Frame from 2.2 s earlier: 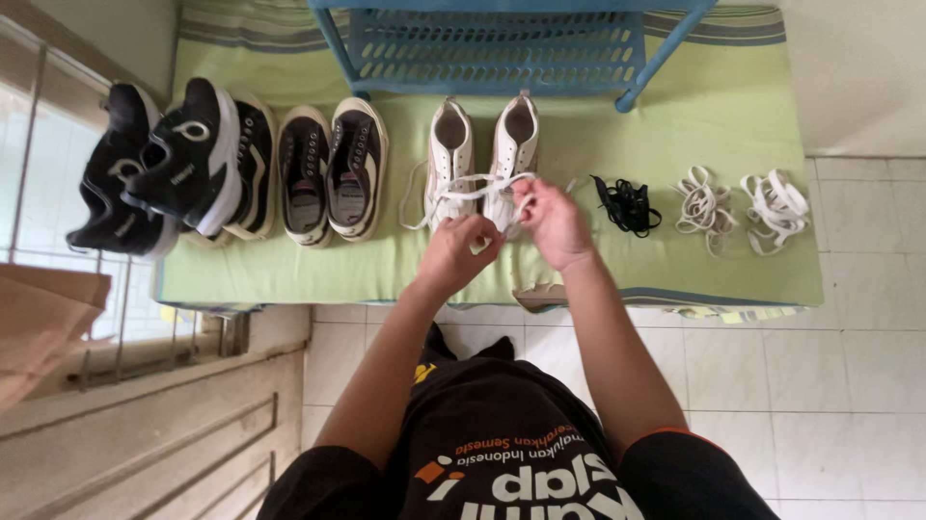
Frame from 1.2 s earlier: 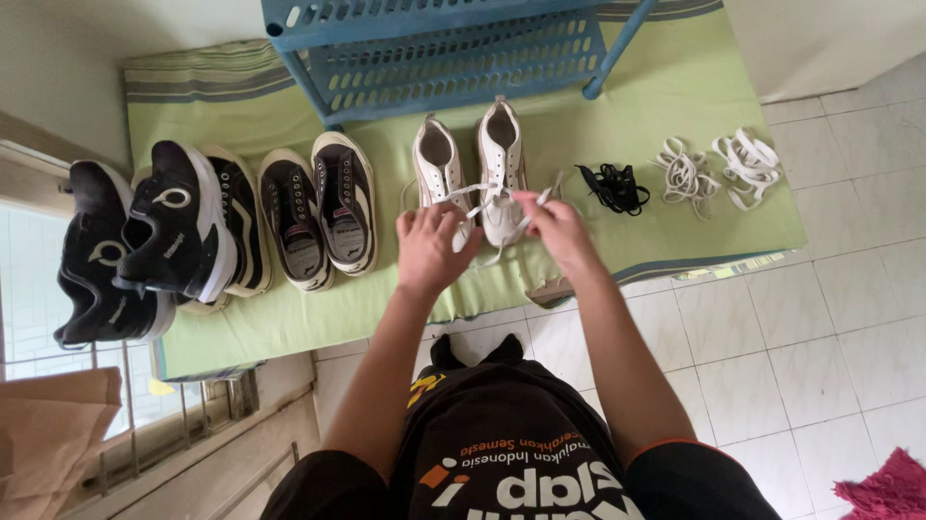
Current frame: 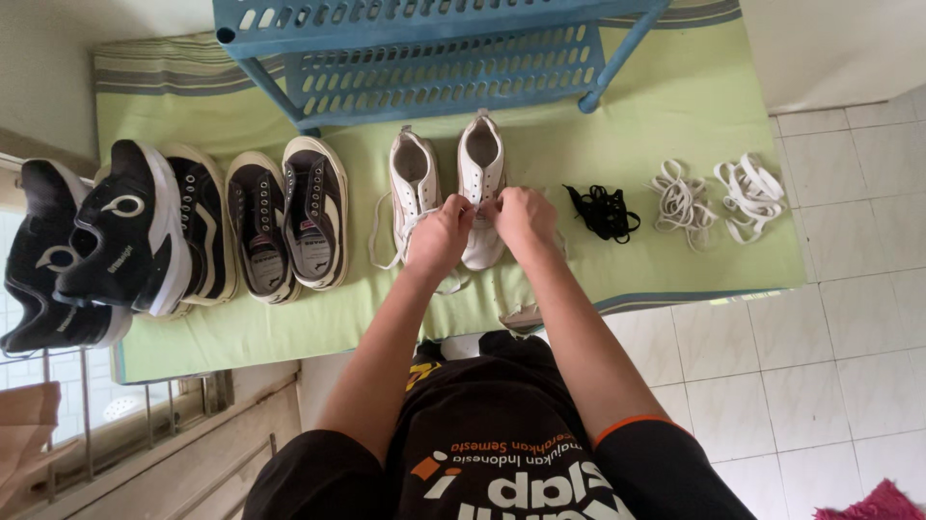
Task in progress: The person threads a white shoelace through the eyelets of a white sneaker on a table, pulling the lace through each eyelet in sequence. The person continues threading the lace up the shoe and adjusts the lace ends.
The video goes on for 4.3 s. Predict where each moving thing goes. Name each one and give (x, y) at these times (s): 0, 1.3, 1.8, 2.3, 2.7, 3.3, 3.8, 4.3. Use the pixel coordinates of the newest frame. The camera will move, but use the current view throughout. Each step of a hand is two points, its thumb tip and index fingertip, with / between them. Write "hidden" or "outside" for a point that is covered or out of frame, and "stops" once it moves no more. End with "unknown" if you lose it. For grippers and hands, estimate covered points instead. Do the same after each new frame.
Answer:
white shoelace: (477, 211) (493, 214) (494, 212) (494, 211) (497, 211) (498, 207) (500, 207) (506, 210)
left hand: (472, 211)/(463, 208) (473, 211)/(478, 201) (481, 212)/(484, 194) (490, 217)/(481, 212) (486, 207)/(483, 210) (481, 203)/(482, 206) (489, 215)/(489, 203) (489, 221)/(488, 205)
right hand: (485, 204)/(500, 207) (502, 206)/(497, 211) (503, 204)/(496, 210) (499, 204)/(496, 211) (499, 208)/(499, 210) (502, 203)/(501, 204) (520, 205)/(515, 208) (537, 204)/(536, 191)

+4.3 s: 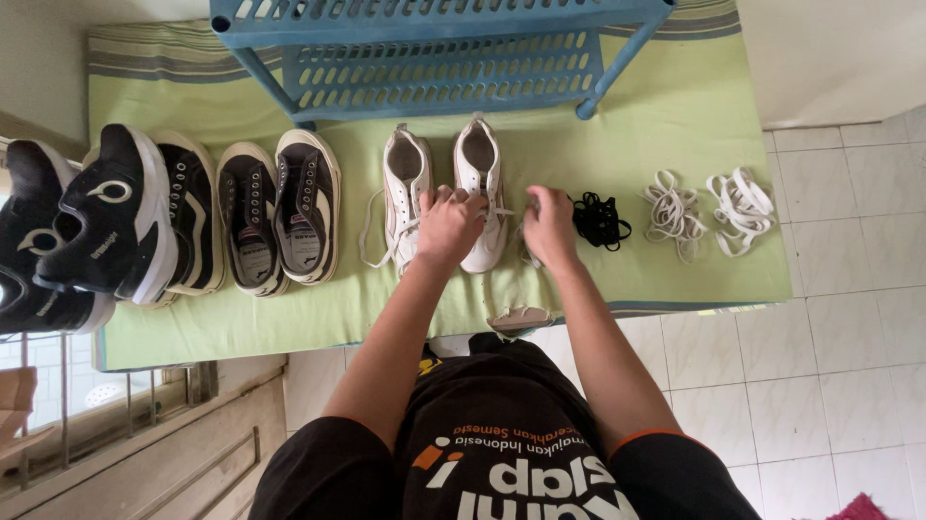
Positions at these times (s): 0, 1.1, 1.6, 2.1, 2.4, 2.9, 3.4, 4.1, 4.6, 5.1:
left hand: (483, 222)/(482, 205) (485, 224)/(483, 207) (484, 225)/(484, 206) (481, 228)/(480, 211) (480, 227)/(480, 209) (479, 226)/(479, 211) (479, 226)/(477, 211) (488, 236)/(474, 214) stops
right hand: (532, 206)/(531, 193) (552, 199)/(549, 184) (500, 217)/(504, 214) (546, 197)/(550, 194) (503, 216)/(500, 207) (552, 187)/(554, 187) (496, 218)/(499, 210) (518, 201)/(519, 184) (523, 200)/(523, 199) (510, 210)/(509, 196)

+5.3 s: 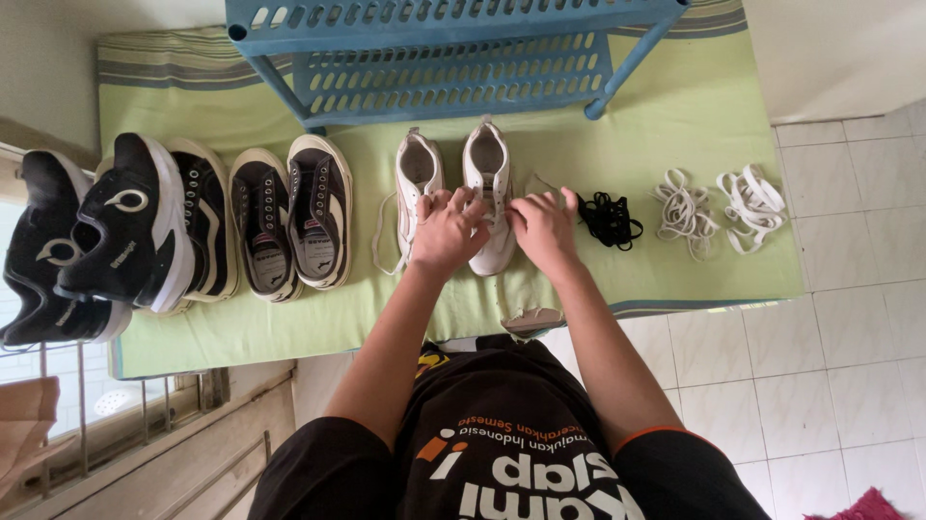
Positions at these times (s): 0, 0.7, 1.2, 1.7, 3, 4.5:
white shoelace: (503, 212) (516, 207) (509, 210) (490, 213) (474, 215) (498, 200)
left hand: (482, 226)/(482, 211) (485, 227)/(483, 210) (466, 226)/(468, 200) (406, 192)/(403, 191) (429, 215)/(423, 204) (494, 205)/(491, 202)
right hand: (511, 213)/(512, 209) (544, 197)/(545, 197) (527, 202)/(531, 195) (545, 205)/(544, 185) (542, 176)/(522, 184) (506, 200)/(507, 199)

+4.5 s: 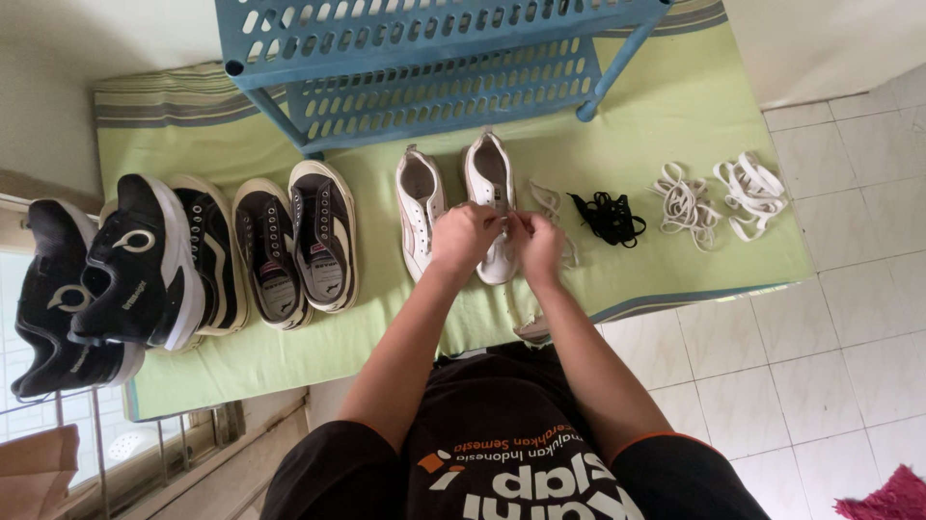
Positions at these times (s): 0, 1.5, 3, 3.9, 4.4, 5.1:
white shoelace: (505, 217) (510, 214) (514, 221) (516, 221) (533, 209) (536, 208)
right hand: (512, 215)/(513, 214) (515, 214)/(514, 213) (526, 218)/(521, 212) (521, 220)/(520, 213) (570, 204)/(569, 200) (565, 197)/(568, 196)

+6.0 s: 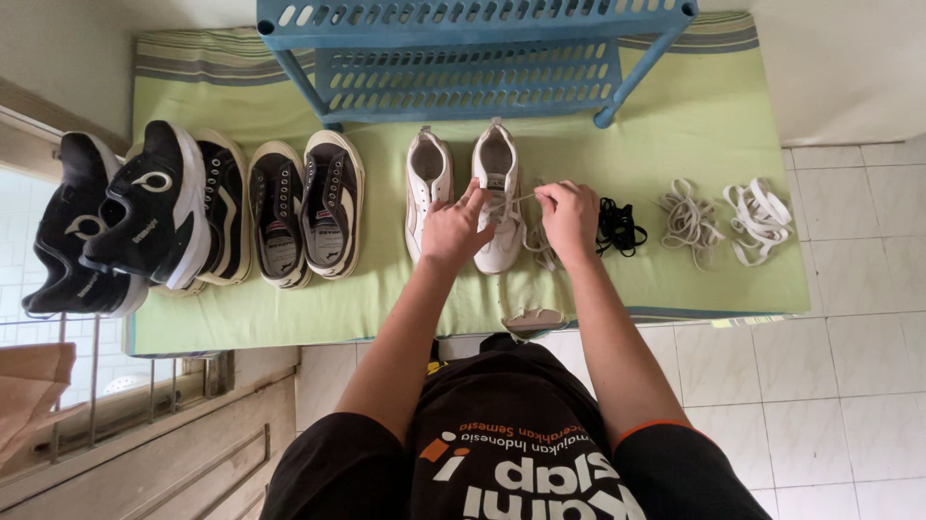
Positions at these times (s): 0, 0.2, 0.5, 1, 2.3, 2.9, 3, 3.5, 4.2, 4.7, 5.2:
white shoelace: (518, 202) (523, 197) (512, 207) (520, 220) (472, 214) (502, 225) (511, 223) (504, 211) (493, 202) stops
white sneaker: (496, 198) (496, 195) (488, 193) (484, 182) (494, 190) (494, 190) (494, 190) (494, 190) (494, 190) (495, 199) (495, 197)
left hand: (491, 226)/(483, 197) (489, 224)/(482, 199) (484, 219)/(483, 192) (504, 222)/(499, 214) (456, 188)/(454, 201) (507, 233)/(498, 230) (503, 230)/(497, 225) (499, 199)/(482, 199) (481, 199)/(477, 199) (482, 199)/(478, 201) (486, 205)/(482, 201)
right hand: (539, 195)/(539, 192) (545, 195)/(548, 187) (508, 230)/(515, 214) (531, 227)/(538, 221) (465, 246)/(460, 241) (509, 216)/(510, 215) (522, 211)/(521, 209) (514, 212)/(516, 207) (505, 202)/(506, 198) (500, 205)/(496, 196) (498, 199)/(496, 193)

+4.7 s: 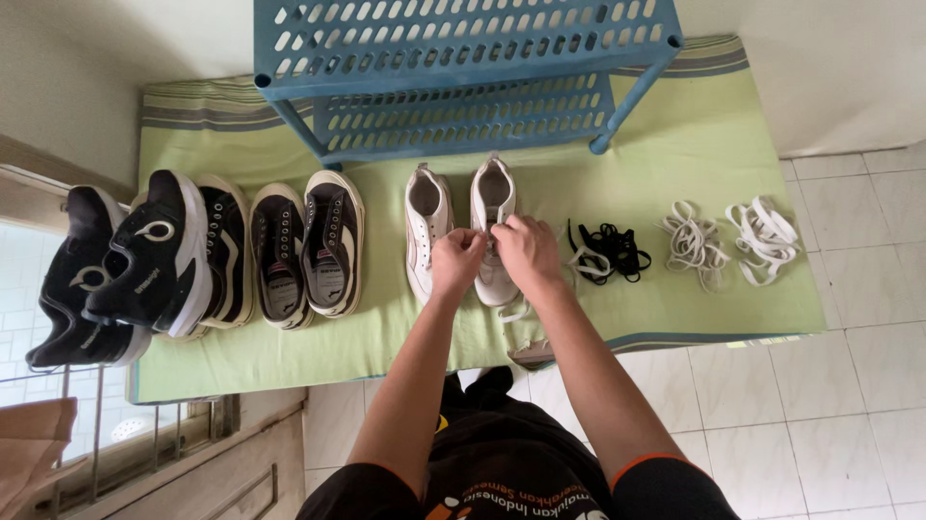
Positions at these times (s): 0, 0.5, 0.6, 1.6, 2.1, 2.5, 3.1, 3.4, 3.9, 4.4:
white shoelace: (489, 237) (491, 241) (492, 240) (465, 235) (494, 236) (479, 232) (483, 234) (485, 234) (464, 231) (483, 237)
left hand: (483, 232)/(478, 234) (487, 238)/(482, 233) (486, 237)/(482, 232) (430, 240)/(426, 243) (487, 237)/(488, 223) (456, 236)/(459, 231) (472, 240)/(476, 222) (472, 235)/(469, 237) (429, 227)/(423, 216) (468, 239)/(467, 235)

